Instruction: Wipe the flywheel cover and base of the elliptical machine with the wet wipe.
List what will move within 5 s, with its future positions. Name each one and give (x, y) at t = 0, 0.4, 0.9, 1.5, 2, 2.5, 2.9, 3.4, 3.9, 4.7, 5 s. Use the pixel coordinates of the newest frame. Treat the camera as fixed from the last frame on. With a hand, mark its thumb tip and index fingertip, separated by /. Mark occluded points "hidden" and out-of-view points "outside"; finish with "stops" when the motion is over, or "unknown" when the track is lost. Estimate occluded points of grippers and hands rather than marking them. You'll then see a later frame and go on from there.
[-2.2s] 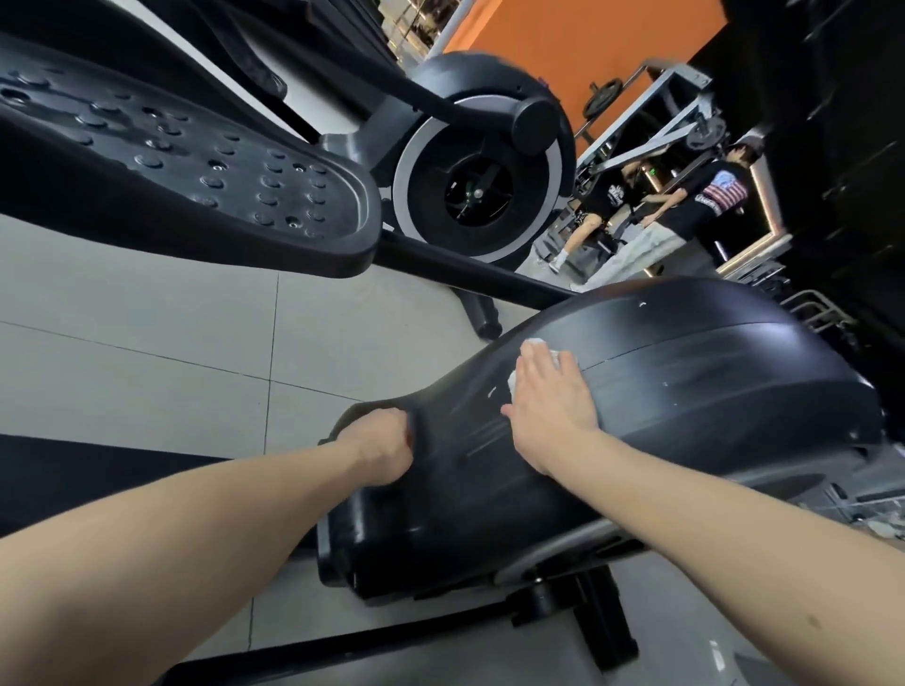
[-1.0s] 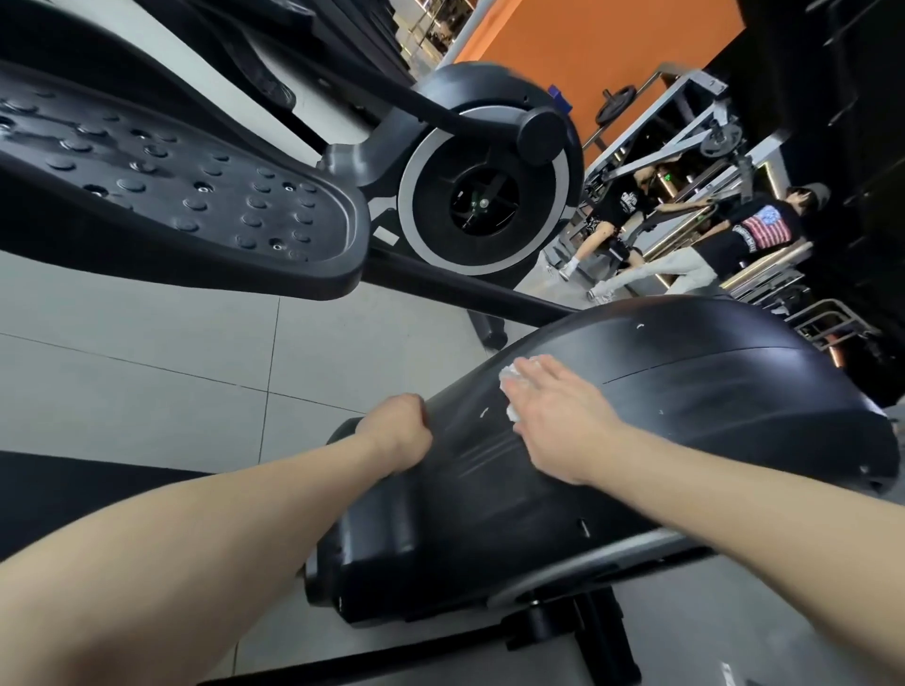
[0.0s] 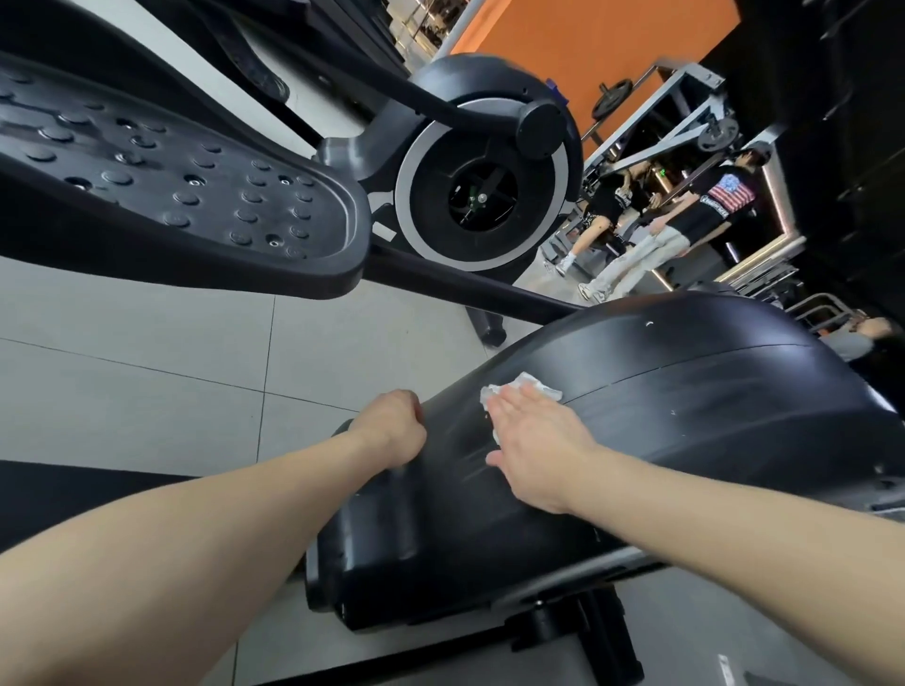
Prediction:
white wet wipe: (519, 389) (484, 406) (516, 371) (588, 315) (676, 318) (643, 332) (652, 328) (685, 302) (673, 310) (653, 315) (691, 298)
left hand: (403, 428)/(417, 425) (395, 424)/(411, 421) (404, 427)/(423, 423) (444, 408)/(462, 408) (533, 358)/(552, 348) (549, 353)/(568, 343) (544, 359)/(565, 354) (542, 359)/(559, 351) (541, 365)/(556, 358) (539, 354)/(557, 345) (533, 350)/(552, 339)
right hand: (486, 443)/(490, 379) (473, 459)/(474, 446) (490, 424)/(498, 394) (536, 345)/(577, 315) (628, 338)/(655, 304) (594, 376)/(612, 337) (622, 363)/(622, 330) (643, 320)/(655, 315) (658, 340)/(670, 319) (625, 347)/(616, 327) (659, 310)/(657, 314)

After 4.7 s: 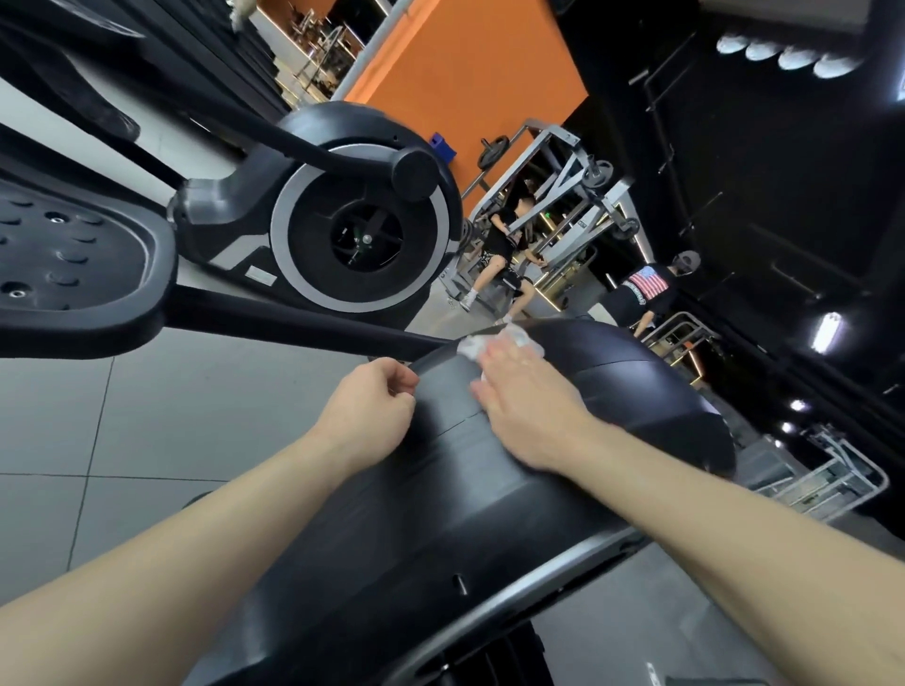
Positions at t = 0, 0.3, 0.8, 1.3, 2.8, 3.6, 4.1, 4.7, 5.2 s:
white wet wipe: (499, 342) (535, 324) (505, 347) (519, 346) (730, 418) (721, 508) (709, 522) (681, 549) (676, 551)
left hand: (394, 393)/(414, 382) (386, 389)/(408, 376) (380, 383)/(400, 375) (384, 389)/(405, 379) (613, 387)/(628, 379) (702, 476)/(712, 450) (709, 515)/(725, 488) (713, 520)/(753, 482) (712, 519)/(746, 483)
right hand: (473, 377)/(473, 357) (506, 337)/(511, 341) (476, 377)/(481, 360) (496, 376)/(496, 358) (699, 421)/(691, 417) (694, 514)/(700, 501) (693, 522)/(706, 513) (680, 539)/(678, 544) (674, 542)/(672, 547)

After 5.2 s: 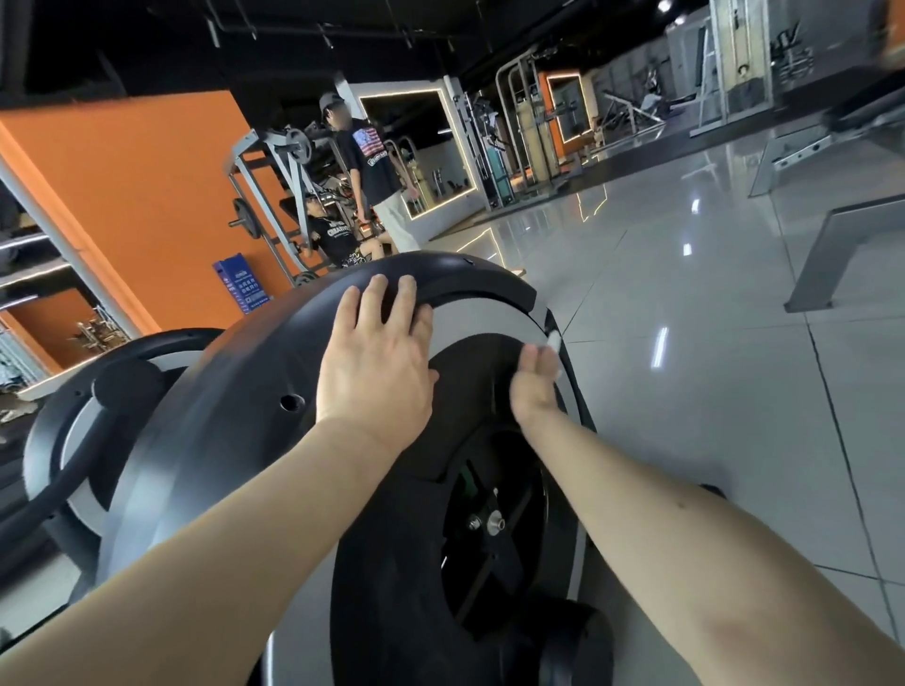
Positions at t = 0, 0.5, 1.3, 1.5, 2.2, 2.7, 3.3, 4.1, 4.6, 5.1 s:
white wet wipe: (553, 342) (556, 366) (533, 329) (533, 355) (525, 346) (538, 352) (536, 370) (467, 356) (456, 379) (381, 552)
left hand: (442, 362)/(427, 289) (443, 362)/(426, 290) (440, 359)/(428, 289) (442, 362)/(429, 289) (441, 363)/(428, 289) (440, 361)/(427, 288) (443, 362)/(427, 290) (351, 441)/(362, 386) (340, 440)/(345, 384) (338, 439)/(344, 382)
right hand: (534, 346)/(555, 337) (535, 367)/(561, 358) (546, 352)/(532, 344) (535, 359)/(542, 347) (532, 365)/(525, 357) (540, 360)/(536, 353) (542, 383)/(533, 374) (470, 387)/(453, 386) (460, 410)/(443, 403) (390, 567)/(380, 589)

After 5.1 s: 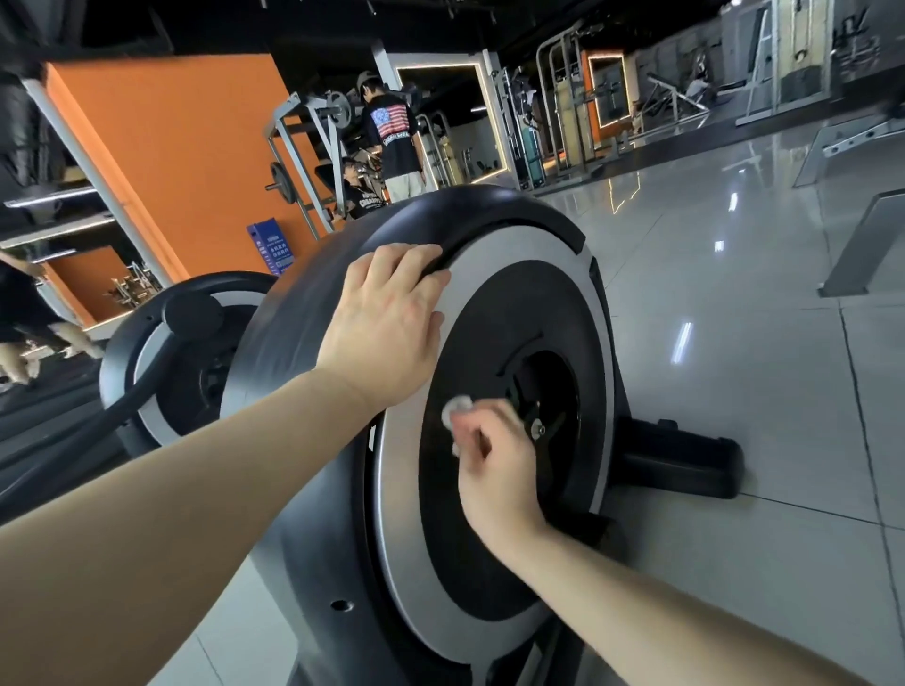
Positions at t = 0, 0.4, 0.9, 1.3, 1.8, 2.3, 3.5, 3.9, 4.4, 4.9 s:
white wet wipe: (455, 414) (459, 363) (501, 326) (483, 446) (460, 501) (522, 554) (501, 544) (532, 560) (517, 584) (543, 502)
left hand: (432, 313)/(436, 271) (421, 367)/(436, 319) (414, 398)/(426, 356) (415, 401)/(431, 353) (424, 439)/(429, 408) (433, 499)/(440, 475) (465, 541)/(463, 512) (473, 536)/(471, 507) (466, 537)/(473, 509) (519, 501)/(527, 464)
right hand: (462, 429)/(455, 440) (460, 372)/(450, 382) (503, 341)/(492, 352) (489, 475)/(478, 470) (458, 508)/(456, 503) (515, 582)/(514, 560) (514, 547)/(510, 545) (538, 563)/(534, 560) (514, 591)/(511, 580) (554, 504)/(550, 496)

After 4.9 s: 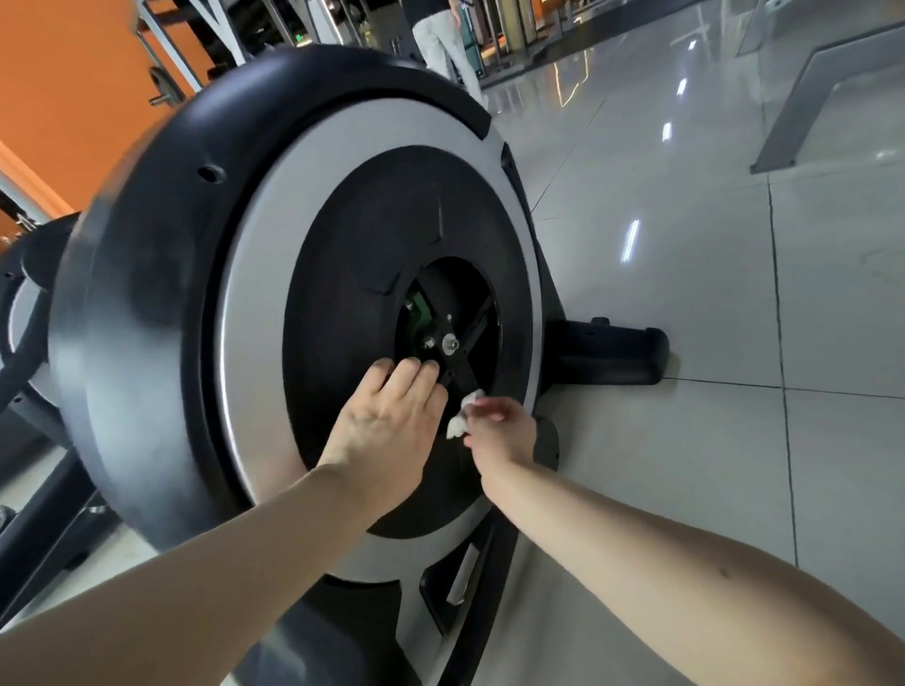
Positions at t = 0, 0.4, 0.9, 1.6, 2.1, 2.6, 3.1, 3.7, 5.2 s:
white wet wipe: (464, 414) (521, 371) (512, 296) (518, 292) (494, 310) (423, 550) outside outside (515, 514)
left hand: (420, 420)/(432, 380) (487, 342)/(490, 304) (465, 278)/(471, 217) (454, 253)/(461, 200) (432, 315)/(440, 277) (411, 613)/(403, 555) outside outside outside
right hand: (475, 415)/(470, 408) (531, 365)/(514, 386) (503, 320)/(497, 312) (516, 296)/(511, 291) (507, 320)/(508, 302) (471, 540)/(435, 516) outside outside (519, 533)/(521, 531)

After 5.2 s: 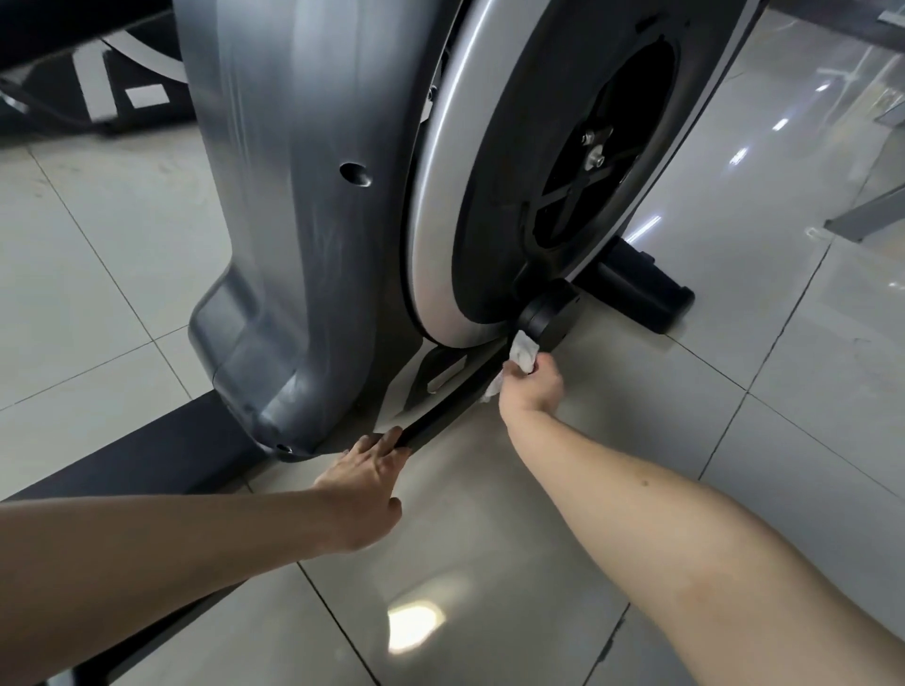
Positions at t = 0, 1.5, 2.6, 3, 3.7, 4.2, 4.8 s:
white wet wipe: (520, 354) (444, 392) (390, 452) (439, 433) (408, 444) (396, 465) (443, 424)
left hand: (398, 488)/(412, 441) (345, 516)/(359, 460) (307, 508)/(324, 497) (305, 504)/(327, 500) (306, 500)/(328, 496) (318, 486)/(332, 482) (314, 492)/(335, 486)
right hand: (514, 370)/(517, 369) (432, 385)/(450, 386) (369, 450)/(378, 463) (430, 445)/(429, 445) (399, 462)/(402, 469) (388, 464)/(394, 471) (447, 437)/(452, 425)

